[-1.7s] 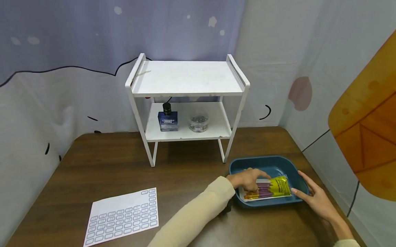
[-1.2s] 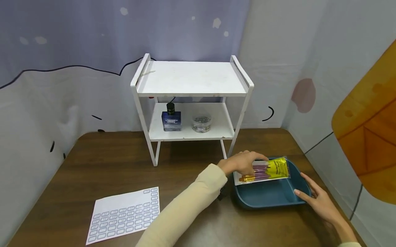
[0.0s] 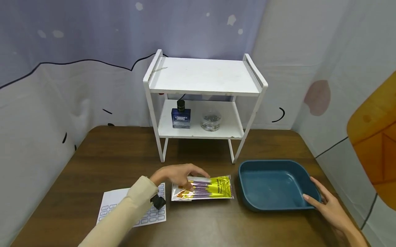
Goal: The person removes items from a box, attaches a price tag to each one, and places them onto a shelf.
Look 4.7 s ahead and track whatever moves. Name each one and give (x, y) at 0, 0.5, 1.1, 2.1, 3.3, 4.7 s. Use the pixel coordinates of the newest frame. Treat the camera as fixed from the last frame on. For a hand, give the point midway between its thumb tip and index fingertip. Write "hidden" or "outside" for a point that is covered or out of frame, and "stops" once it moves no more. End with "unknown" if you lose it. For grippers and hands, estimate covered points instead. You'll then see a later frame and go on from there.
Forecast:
yellow pack of paintbrushes: (202, 189) (200, 192) (211, 196) stops
white sheet of blue-bordered labels: (127, 207) (127, 207) (127, 207) (127, 207) (137, 207) (150, 204)
small blue-bordered price sticker: (154, 187) (154, 187) (154, 187) (154, 187) (153, 187) (156, 175)
left hand: (199, 184) (195, 187) (177, 173) (145, 190) (144, 195) (151, 180)
right hand: (304, 183) (304, 183) (304, 182) (236, 159) (161, 215) (171, 180)

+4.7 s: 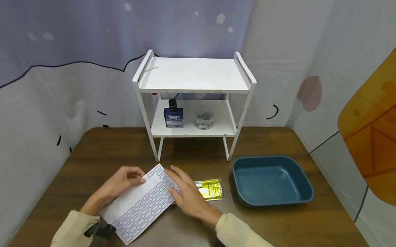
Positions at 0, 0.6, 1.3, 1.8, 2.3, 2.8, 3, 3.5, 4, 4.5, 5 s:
white sheet of blue-bordered labels: (140, 202) (168, 191) (179, 194) (179, 196) (180, 196) (179, 199) (179, 200) (178, 201) (178, 200) (172, 192) (135, 203)
small blue-bordered price sticker: (150, 174) (163, 163) (173, 164) (176, 165) (177, 165) (173, 168) (172, 168) (170, 167) (168, 166) (150, 162) (143, 161)
left hand: (146, 179) (160, 170) (170, 167) (175, 166) (176, 166) (174, 168) (173, 168) (170, 167) (167, 165) (149, 163) (141, 161)
right hand: (165, 179) (186, 165) (191, 169) (192, 170) (192, 171) (190, 174) (189, 175) (187, 176) (187, 176) (182, 175) (150, 200)

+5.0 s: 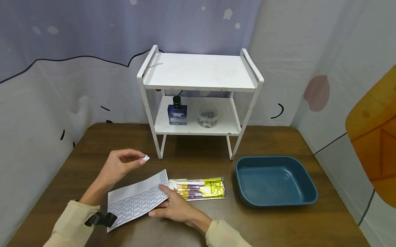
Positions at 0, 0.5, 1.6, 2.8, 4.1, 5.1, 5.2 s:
white sheet of blue-bordered labels: (137, 200) (126, 201) stops
small blue-bordered price sticker: (146, 158) (146, 158) (189, 185) (192, 189) hidden (191, 189) (191, 189)
left hand: (144, 159) (145, 160) (187, 185) (190, 187) (190, 186) (184, 179) (183, 171)
right hand: (153, 197) (145, 207) (205, 184) stops

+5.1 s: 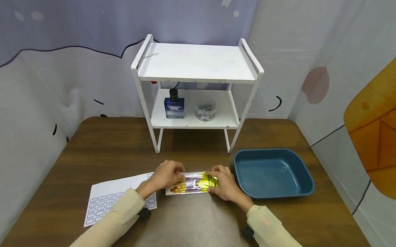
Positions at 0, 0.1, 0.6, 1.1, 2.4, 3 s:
yellow pack of paintbrushes: (194, 183) (194, 183) (193, 184) (192, 184) (190, 184) (196, 171)
small blue-bordered price sticker: (189, 184) (189, 184) (188, 184) (188, 184) (187, 182) (191, 168)
left hand: (182, 173) (181, 166) (143, 115) (140, 93) stops
right hand: (203, 180) (204, 181) (203, 179) (202, 181) (199, 180) (206, 166)

